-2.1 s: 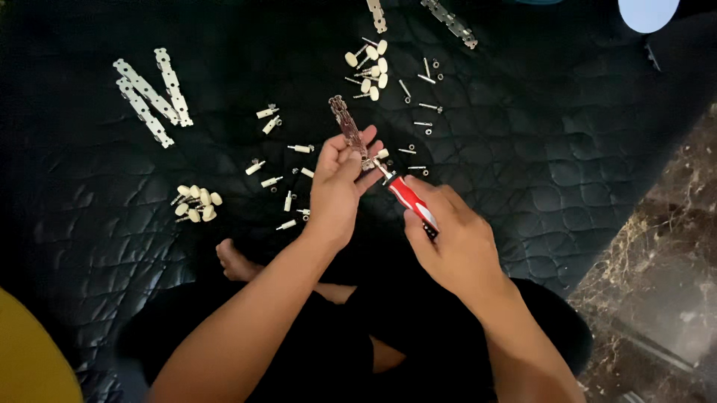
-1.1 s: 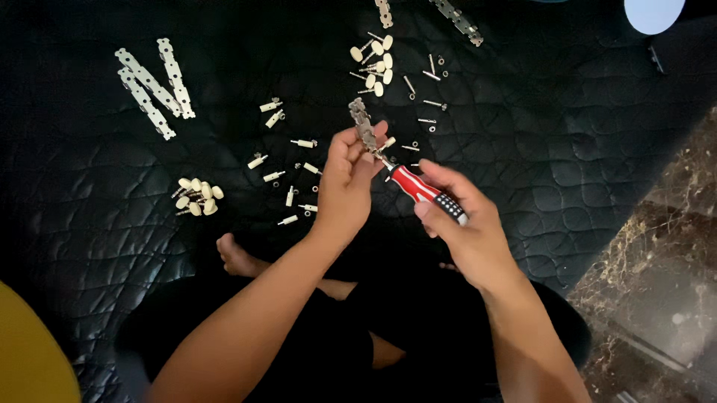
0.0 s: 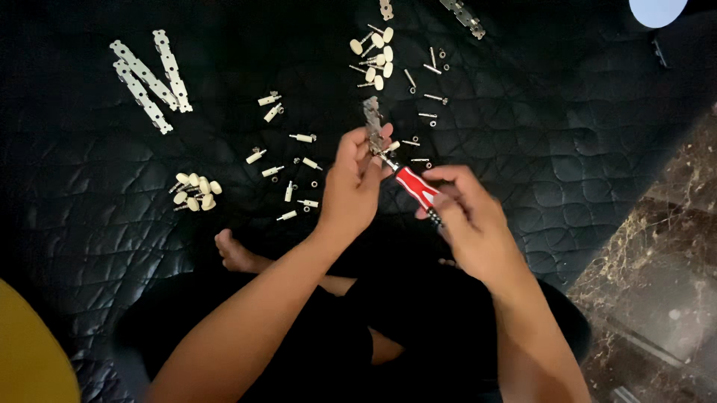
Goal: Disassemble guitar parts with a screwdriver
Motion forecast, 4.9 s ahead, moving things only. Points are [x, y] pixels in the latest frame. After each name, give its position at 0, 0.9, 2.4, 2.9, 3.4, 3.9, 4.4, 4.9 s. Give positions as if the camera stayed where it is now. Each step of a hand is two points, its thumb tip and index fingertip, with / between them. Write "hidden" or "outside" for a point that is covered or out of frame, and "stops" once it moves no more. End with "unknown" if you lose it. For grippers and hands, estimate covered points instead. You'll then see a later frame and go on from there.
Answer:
American flag pattern screwdriver: [417, 188] [440, 174] [443, 173] [441, 175] [436, 176] [443, 175] [436, 176] [442, 174]
metal tuner mounting plate: [374, 128] [379, 135] stops
left hand: [375, 158]/[375, 130] [384, 171]/[383, 144] [388, 177]/[387, 147] [387, 177]/[387, 147] [389, 172]/[386, 146] stops
right hand: [439, 201]/[421, 179] [456, 180]/[467, 141] [463, 183]/[446, 161] [453, 178]/[466, 137] [451, 187]/[438, 169] [449, 186]/[462, 152] [449, 184]/[436, 166] [453, 187]/[461, 150]

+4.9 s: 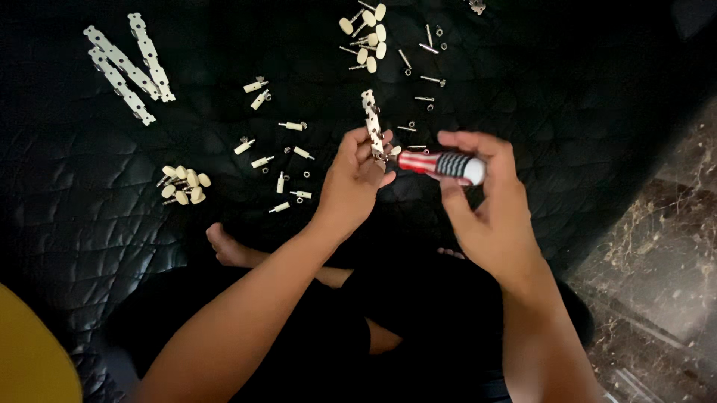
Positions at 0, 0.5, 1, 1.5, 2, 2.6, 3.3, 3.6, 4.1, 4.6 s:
American flag pattern screwdriver: [435, 165] [431, 167] [437, 167] [436, 170] [432, 164] [428, 172] [427, 170] [425, 172] [417, 190] [422, 193]
metal tuner mounting plate: [373, 124] [371, 124] [372, 124] [373, 127] [376, 123] [371, 124] [369, 123] [369, 126] [378, 153] [388, 156]
left hand: [384, 159]/[381, 133] [381, 162]/[378, 132] [383, 158]/[380, 132] [384, 164]/[378, 134] [388, 161]/[381, 132] [376, 158]/[377, 127] [376, 158]/[373, 128] [373, 159]/[374, 133] [369, 187]/[378, 164] [368, 187]/[383, 162]
right hand: [446, 179]/[455, 139] [444, 176]/[447, 148] [448, 179]/[448, 148] [440, 185]/[454, 148] [441, 184]/[451, 147] [430, 193]/[447, 155] [436, 184]/[437, 160] [435, 186]/[432, 166] [435, 205]/[425, 182] [443, 203]/[432, 184]

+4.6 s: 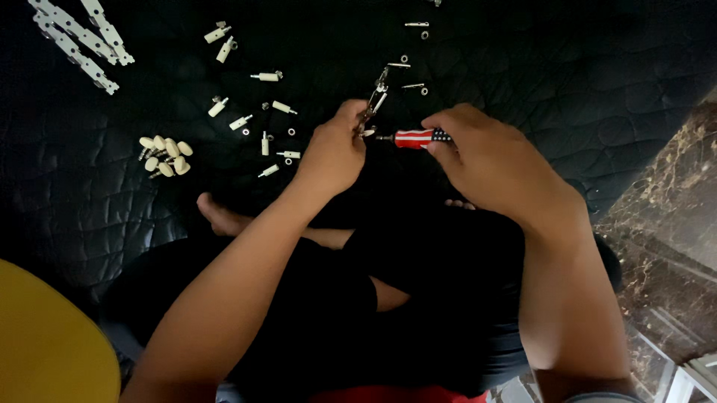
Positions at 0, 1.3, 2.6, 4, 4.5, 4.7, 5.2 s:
American flag pattern screwdriver: [417, 138] [480, 103] stops
metal tuner mounting plate: [375, 98] [367, 84] [330, 52] outside outside stops
left hand: [356, 137]/[372, 107] [358, 110]/[367, 93] [322, 82]/[327, 63] [382, 110]/[383, 75] [390, 153]/[388, 140] [394, 163]/[390, 171] [399, 200]/[395, 179]
right hand: [437, 147]/[426, 125] [380, 134]/[378, 125] [368, 136]/[372, 118] outside outside outside outside

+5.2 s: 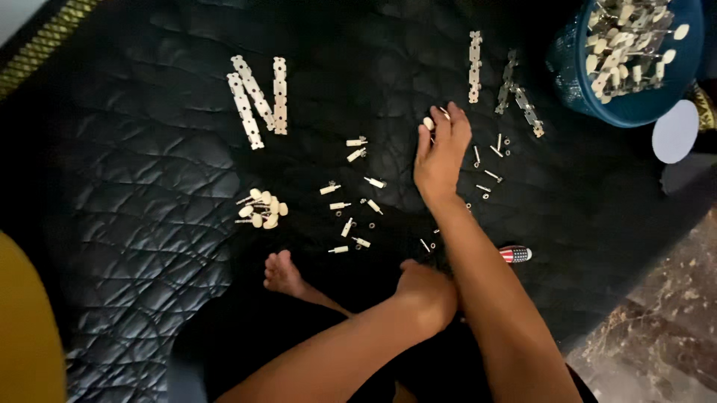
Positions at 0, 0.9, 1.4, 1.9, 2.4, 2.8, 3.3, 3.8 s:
bunch of cream tuning knobs: [439, 123] [427, 72] [428, 81] stops
three-peg guitar tuner assembly: hidden hidden hidden [647, 62] [562, 235] [504, 246] [510, 240] [485, 223]
left hand: [442, 310]/[435, 290] [429, 299]/[425, 300] [421, 311]/[416, 310] [421, 306]/[415, 301] [498, 248]/[503, 237] [496, 232]/[499, 218] [493, 228]/[495, 211] [483, 221]/[479, 210]
right hand: [422, 126]/[432, 110] [408, 82]/[420, 56] [605, 58]/[633, 31] [626, 76]/[634, 68] [566, 246]/[564, 228] [509, 277]/[520, 250] [526, 255]/[517, 237] [520, 255]/[530, 240]

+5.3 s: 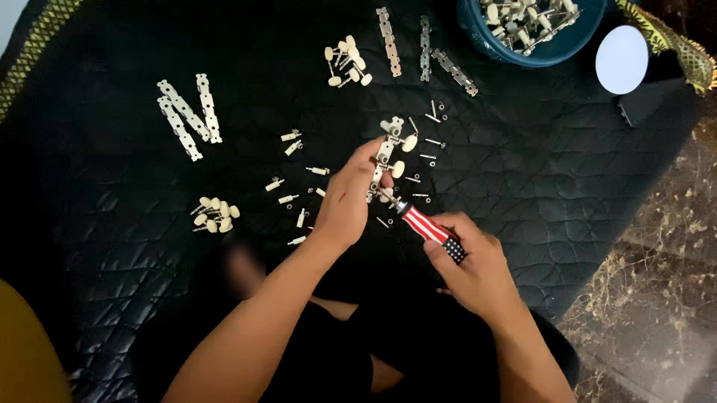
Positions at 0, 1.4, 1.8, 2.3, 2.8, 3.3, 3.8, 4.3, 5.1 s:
American flag pattern screwdriver: [425, 226] [425, 220] [419, 228] [428, 219] [437, 215] [397, 226] [361, 278] [370, 273] [393, 271]
three-peg guitar tuner assembly: [385, 154] [402, 154] [406, 156] [405, 156] [395, 154] [361, 192] [331, 279] [321, 246] [310, 254]
left hand: [364, 162]/[386, 138] [381, 181]/[401, 135] [385, 183]/[404, 144] [388, 182]/[407, 151] [378, 191]/[391, 151] [346, 231]/[342, 174] [325, 313]/[309, 271] [312, 287]/[304, 247] [319, 289]/[310, 258]
right hand: [428, 244]/[427, 226] [433, 232]/[433, 209] [412, 247]/[418, 210] [426, 247]/[425, 205] [429, 233]/[431, 204] [418, 262]/[403, 230] [411, 331]/[383, 311] [377, 309]/[365, 287] [383, 304]/[380, 268]

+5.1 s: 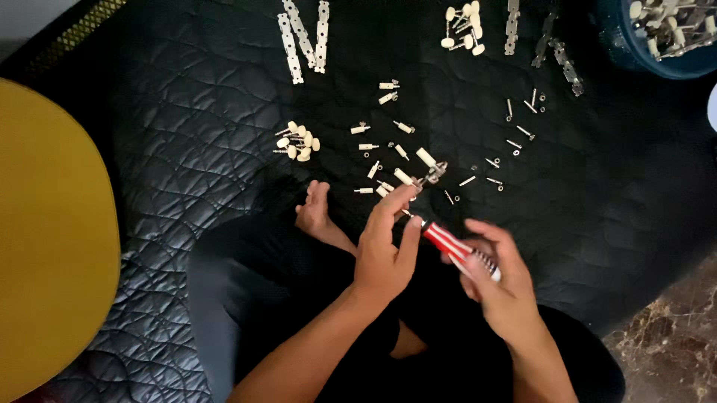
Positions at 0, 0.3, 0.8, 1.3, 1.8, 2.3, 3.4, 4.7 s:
American flag pattern screwdriver: [450, 245] [461, 247] [458, 249] [470, 259] [458, 239] [466, 239] [439, 228] [425, 221]
three-peg guitar tuner assembly: [416, 185] [415, 187] [412, 181] [429, 203] [407, 184] [411, 185] [394, 179] [382, 179]
left hand: [416, 220]/[413, 190] [414, 225]/[413, 195] [412, 221]/[410, 190] [416, 235]/[425, 212] [404, 220]/[391, 186] [410, 221]/[402, 185] [395, 212]/[388, 184] [380, 208]/[371, 179]
right hand: [467, 256]/[466, 225] [457, 268]/[471, 237] [489, 241]/[464, 229] [487, 250]/[468, 243] [467, 260]/[479, 233] [466, 262]/[479, 229] [457, 229]/[447, 222] [426, 243]/[432, 220]

